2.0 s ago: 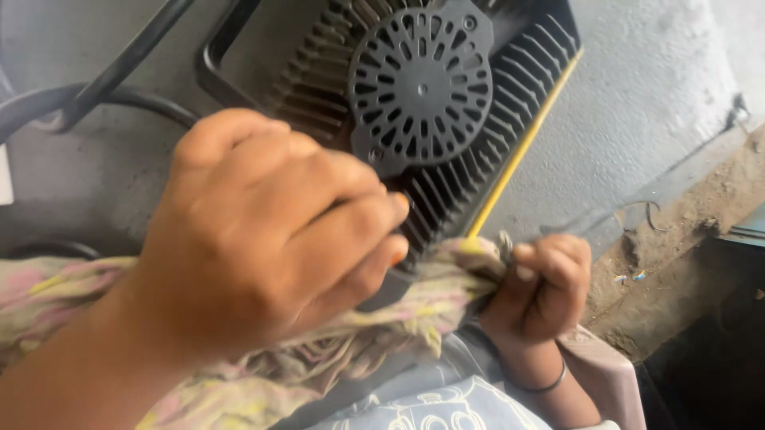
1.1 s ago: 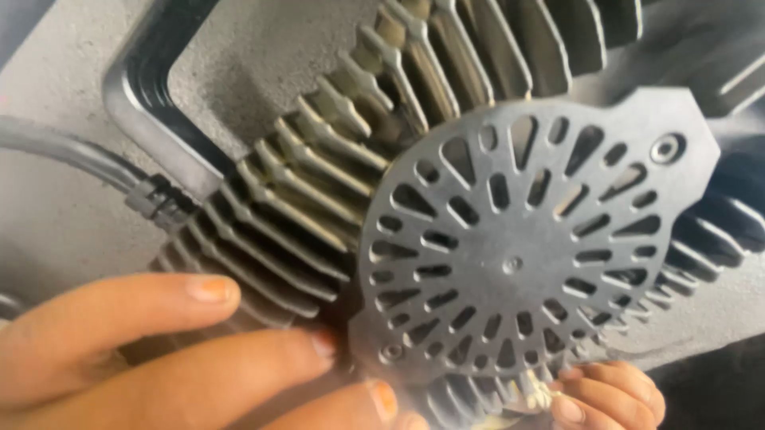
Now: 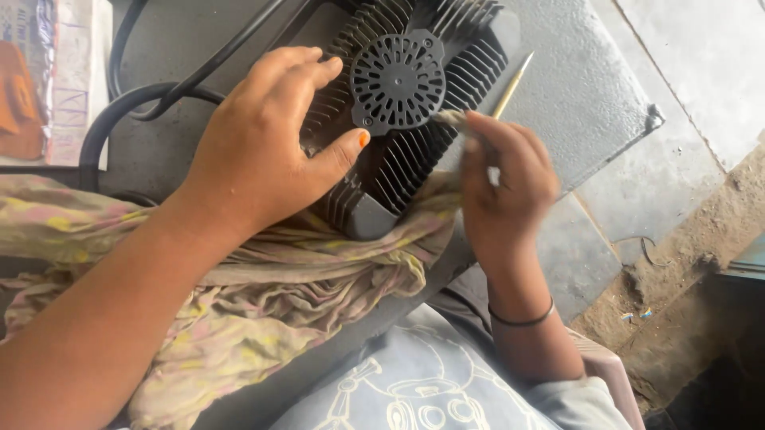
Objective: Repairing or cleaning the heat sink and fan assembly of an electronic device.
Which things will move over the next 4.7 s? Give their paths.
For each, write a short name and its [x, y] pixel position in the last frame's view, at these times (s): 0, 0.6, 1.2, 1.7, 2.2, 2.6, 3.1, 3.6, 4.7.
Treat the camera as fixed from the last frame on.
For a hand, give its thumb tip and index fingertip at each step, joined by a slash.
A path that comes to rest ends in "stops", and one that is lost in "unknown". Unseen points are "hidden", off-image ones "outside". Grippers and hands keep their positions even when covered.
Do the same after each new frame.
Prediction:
beige cloth with pink and yellow print: [263, 293] [248, 308] [256, 295] [264, 296] [259, 285] [262, 292] [277, 302] [351, 277] [351, 286]
left hand: [355, 138]/[328, 63] [382, 140]/[373, 62] [439, 159]/[450, 119] [432, 148]/[434, 111] [434, 161]/[456, 93] [439, 149]/[431, 117] [433, 148]/[446, 100] [435, 178]/[456, 118] [438, 180]/[463, 112]
right hand: [477, 138]/[479, 119] [467, 150]/[463, 137] [463, 152]/[466, 137] [459, 160]/[459, 145] [466, 139]/[462, 120] [456, 139]/[452, 119] [454, 143]/[458, 125] [452, 162]/[465, 156] [456, 155]/[468, 136]

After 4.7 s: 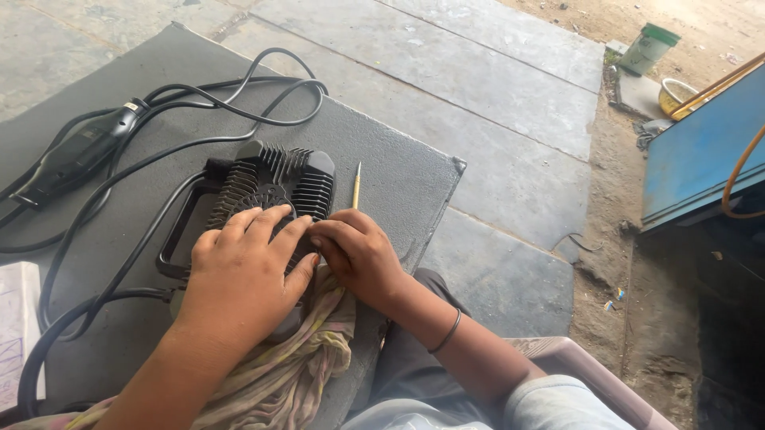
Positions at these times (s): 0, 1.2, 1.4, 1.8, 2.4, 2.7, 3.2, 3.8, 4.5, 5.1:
beige cloth with pink and yellow print: [287, 370] [306, 359] [290, 367] [290, 369] [233, 397] [241, 410] [226, 412] [231, 412] [238, 407] [239, 400]
left hand: [314, 263]/[305, 216] [314, 289]/[328, 270] [311, 283]/[324, 266] [314, 268]/[304, 257] [280, 220]/[261, 243] [279, 224]/[271, 211] [289, 236]/[288, 218] [294, 236]/[288, 226] [291, 233]/[286, 221] [300, 238]/[294, 195]
right hand: [319, 241]/[315, 227] [339, 278]/[329, 272] [342, 281]/[332, 271] [317, 278]/[324, 255] [336, 221]/[338, 215] [319, 218]/[323, 212] [313, 224]/[309, 218] [326, 232]/[325, 226] [337, 243]/[333, 234] [322, 211]/[314, 205]

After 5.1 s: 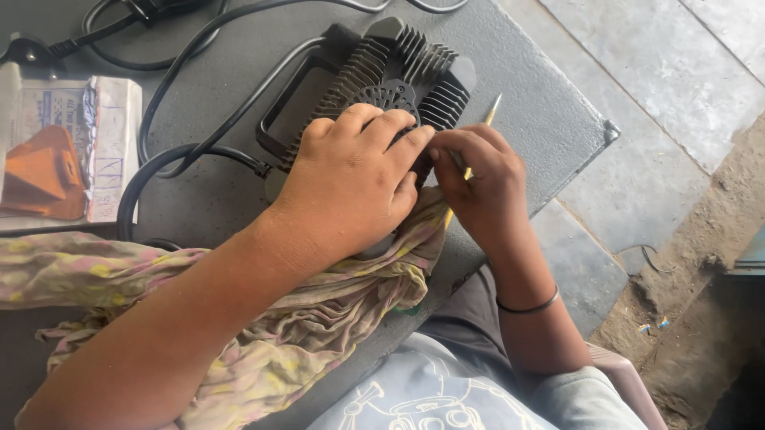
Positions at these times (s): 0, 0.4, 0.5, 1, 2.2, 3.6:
beige cloth with pink and yellow print: [293, 317] [293, 310] [293, 311] [307, 309] [271, 196] [337, 315]
left hand: [408, 173]/[425, 120] [410, 172]/[420, 135] [409, 172]/[421, 134] [413, 173]/[423, 132] [434, 209]/[437, 202] [423, 234]/[398, 123]
right hand: [438, 149]/[436, 139] [440, 162]/[438, 151] [439, 160]/[442, 146] [439, 163]/[443, 154] [453, 231]/[457, 212] [509, 190]/[512, 188]

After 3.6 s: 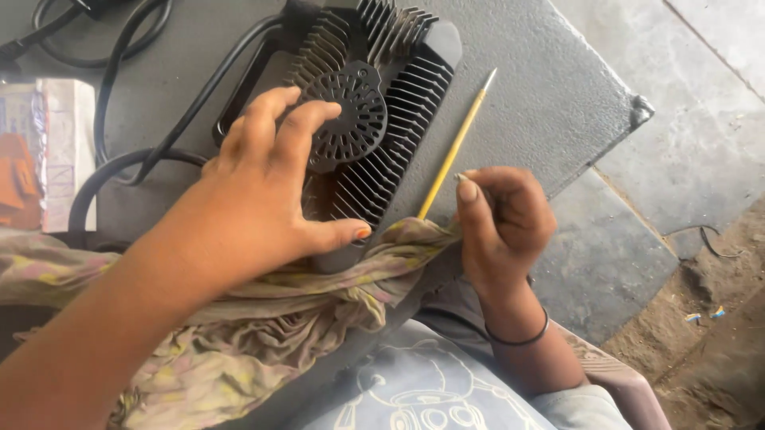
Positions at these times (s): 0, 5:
beige cloth with pink and yellow print: [251, 328] [249, 298]
left hand: [356, 235]/[319, 101] [296, 115]/[277, 110]
right hand: [468, 182]/[472, 179] [456, 56]/[463, 47]

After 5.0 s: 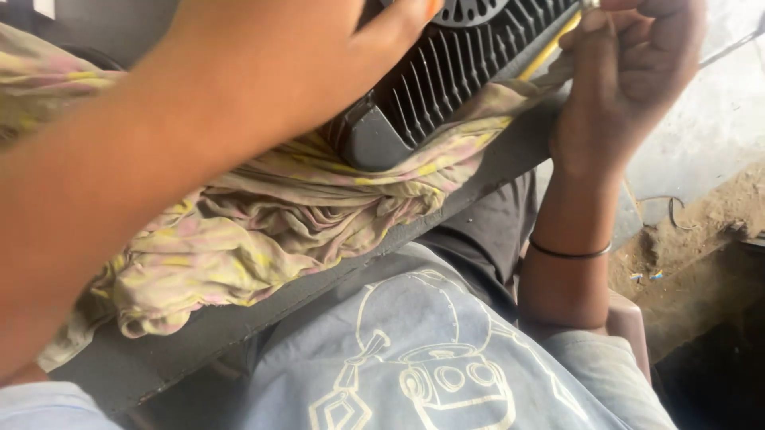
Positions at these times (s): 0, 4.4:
beige cloth with pink and yellow print: [269, 221] [290, 151]
left hand: [427, 20]/[395, 5] outside
right hand: [595, 14]/[616, 4] outside

